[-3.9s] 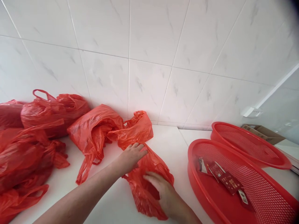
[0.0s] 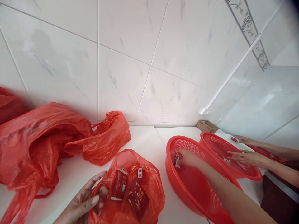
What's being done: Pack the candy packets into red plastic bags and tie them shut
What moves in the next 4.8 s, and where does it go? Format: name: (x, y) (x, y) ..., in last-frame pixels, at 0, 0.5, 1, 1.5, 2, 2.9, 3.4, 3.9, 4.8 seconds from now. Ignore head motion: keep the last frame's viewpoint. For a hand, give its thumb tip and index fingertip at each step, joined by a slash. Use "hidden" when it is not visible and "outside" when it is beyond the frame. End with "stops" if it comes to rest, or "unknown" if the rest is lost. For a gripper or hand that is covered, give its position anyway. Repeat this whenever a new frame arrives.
red plastic bag: (131, 190) (130, 195) (129, 196) (124, 204) (120, 189) (131, 191) (130, 187) (129, 184) (128, 196)
bunch of red candy packets: (132, 190) (132, 190) (132, 190) (123, 195) hidden hidden hidden hidden hidden
red and yellow candy packet: (178, 160) (152, 178) (131, 193) (130, 202) hidden hidden hidden hidden hidden
left hand: (99, 195)/(103, 174) (99, 197)/(105, 174) (98, 198)/(106, 175) (89, 171)/(92, 155) (61, 154)/(58, 128) (70, 158)/(76, 138) unknown
right hand: (180, 158)/(182, 157) (152, 181)/(156, 173) (162, 192)/(160, 179) (152, 179)/(151, 179) (174, 150)/(175, 145) (181, 150)/(183, 154) unknown

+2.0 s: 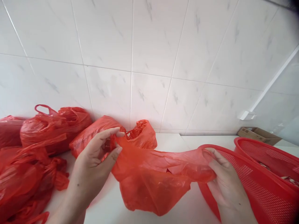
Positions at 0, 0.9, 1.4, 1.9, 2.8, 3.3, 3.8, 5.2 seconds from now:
red plastic bag: (156, 179) (165, 183) (162, 184) (160, 184) (160, 195) (154, 195) (158, 198) (158, 205)
left hand: (122, 146)/(119, 131) (124, 151)/(126, 138) unknown
right hand: (204, 155)/(205, 152) (212, 156)/(215, 161) unknown

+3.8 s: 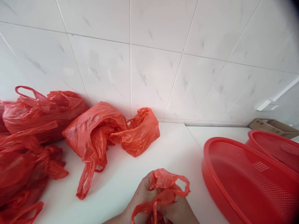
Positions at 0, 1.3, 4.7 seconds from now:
red plastic bag: (160, 198) (160, 204) hidden
left hand: (172, 187)/(168, 188) (162, 189)/(160, 186) (140, 151)/(146, 149)
right hand: (153, 200)/(157, 202) (160, 192)/(159, 186) (170, 171)/(169, 163)

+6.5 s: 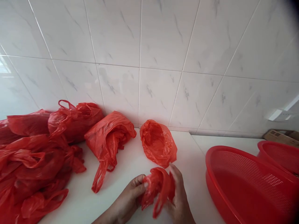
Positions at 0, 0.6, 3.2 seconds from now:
red plastic bag: (158, 188) (162, 190) (152, 198)
left hand: (147, 180)/(149, 182) (135, 179)/(133, 174) (139, 190)/(154, 169)
right hand: (166, 187)/(171, 166) (186, 175)/(181, 182) outside/(151, 202)

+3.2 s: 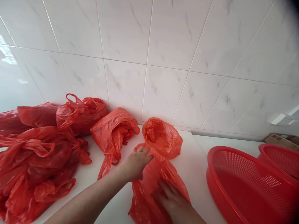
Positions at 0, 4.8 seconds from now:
red plastic basket: (281, 160) (234, 183)
right hand: (162, 216)/(153, 193) (213, 201)/(207, 184)

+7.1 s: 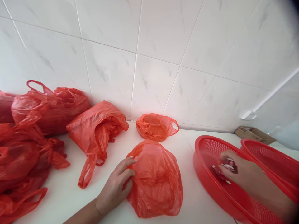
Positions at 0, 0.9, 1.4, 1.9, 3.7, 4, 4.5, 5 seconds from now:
red and white candy packet: (229, 166) (151, 183) stops
small dark red candy packets: (220, 174) (220, 174) (216, 168) (212, 162) (144, 171) stops
red and white candy packet: hidden hidden hidden (224, 189) (220, 169) (204, 159) (153, 168) (153, 168)
left hand: (126, 179)/(133, 180) (126, 178)/(133, 180) (127, 176)/(134, 177) (126, 178)/(133, 179) (128, 179)/(133, 183) (128, 179)/(133, 183) (126, 181)/(134, 184) (123, 171)/(128, 171)
right hand: (213, 165)/(214, 164) (213, 156)/(214, 151) unknown

